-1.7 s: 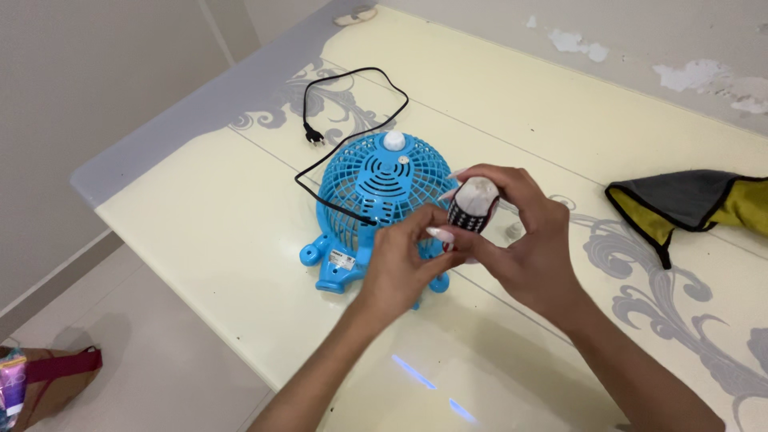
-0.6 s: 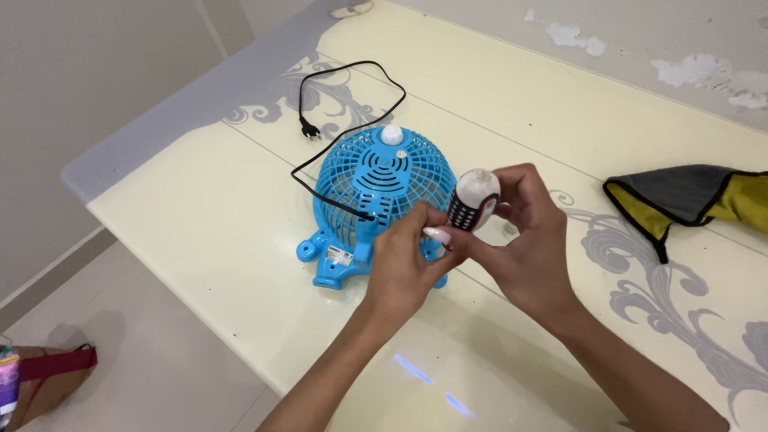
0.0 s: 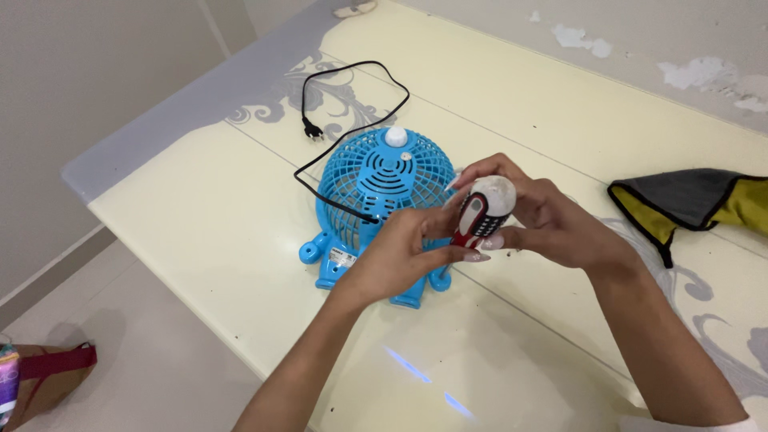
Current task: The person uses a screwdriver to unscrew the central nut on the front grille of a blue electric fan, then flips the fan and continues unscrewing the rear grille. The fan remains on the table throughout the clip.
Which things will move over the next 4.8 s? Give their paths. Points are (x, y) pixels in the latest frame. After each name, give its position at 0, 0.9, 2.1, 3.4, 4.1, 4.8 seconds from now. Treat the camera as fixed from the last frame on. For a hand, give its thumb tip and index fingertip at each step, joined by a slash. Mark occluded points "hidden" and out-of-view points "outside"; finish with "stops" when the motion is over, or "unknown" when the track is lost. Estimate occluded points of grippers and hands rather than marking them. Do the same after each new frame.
left hand: (470, 257)/(474, 225) (466, 258)/(473, 226) (461, 252)/(474, 217) (465, 254)/(461, 215) (474, 252)/(449, 206) (465, 247)/(449, 219)
right hand: (489, 250)/(464, 213) (475, 241)/(467, 174) (486, 237)/(459, 184) (479, 236)/(454, 183) (454, 244)/(463, 186) (474, 241)/(468, 185)

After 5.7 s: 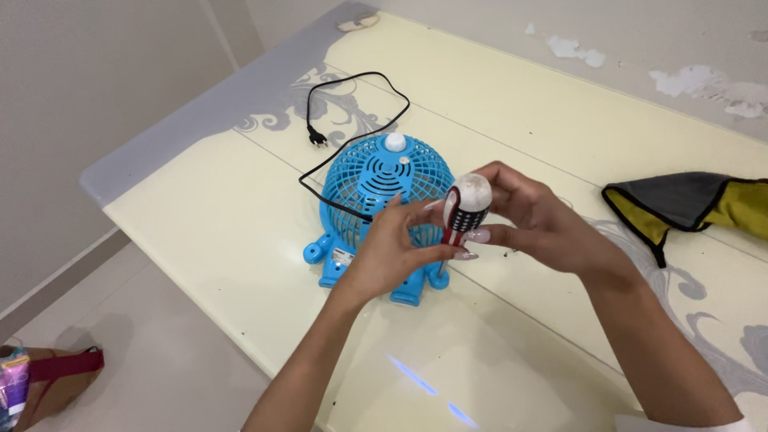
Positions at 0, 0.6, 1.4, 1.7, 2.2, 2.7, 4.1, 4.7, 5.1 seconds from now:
left hand: (461, 258)/(455, 216) (472, 256)/(451, 217) (476, 247)/(447, 222) (470, 251)/(446, 216) (464, 250)/(445, 226) (467, 252)/(441, 215) (456, 251)/(458, 223) (480, 248)/(444, 223) (459, 254)/(458, 209)
right hand: (471, 239)/(456, 196) (455, 247)/(462, 199) (461, 243)/(465, 186) (460, 235)/(469, 192) (475, 235)/(466, 186) (453, 234)/(469, 195) (468, 235)/(452, 192) (450, 243)/(472, 200) (465, 234)/(473, 181)

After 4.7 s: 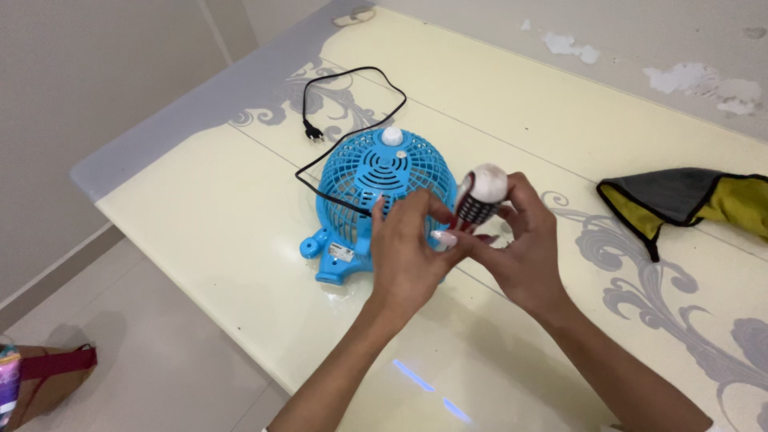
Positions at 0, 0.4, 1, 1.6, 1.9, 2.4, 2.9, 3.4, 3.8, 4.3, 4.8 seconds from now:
screwdriver with stars-and-stripes handle: (473, 210) (465, 207) (471, 203) (462, 204) (466, 205) (489, 197) (499, 189) (463, 210) (468, 216) (480, 210) (465, 209)
left hand: (478, 244)/(442, 219) (457, 250)/(456, 205) (472, 240)/(445, 214) (457, 247)/(453, 225) (464, 248)/(445, 219) (436, 254)/(427, 219) (421, 241)/(428, 227) (425, 245)/(432, 227) (448, 252)/(453, 234) (459, 246)/(447, 235) (445, 252)/(453, 224)
right hand: (448, 238)/(471, 196) (463, 229)/(471, 177) (449, 231)/(475, 181) (466, 224)/(465, 174) (459, 233)/(465, 190) (469, 216)/(481, 174) (479, 203)/(491, 164) (454, 236)/(447, 196) (461, 242)/(447, 211) (456, 233)/(480, 180) (463, 231)/(476, 181)

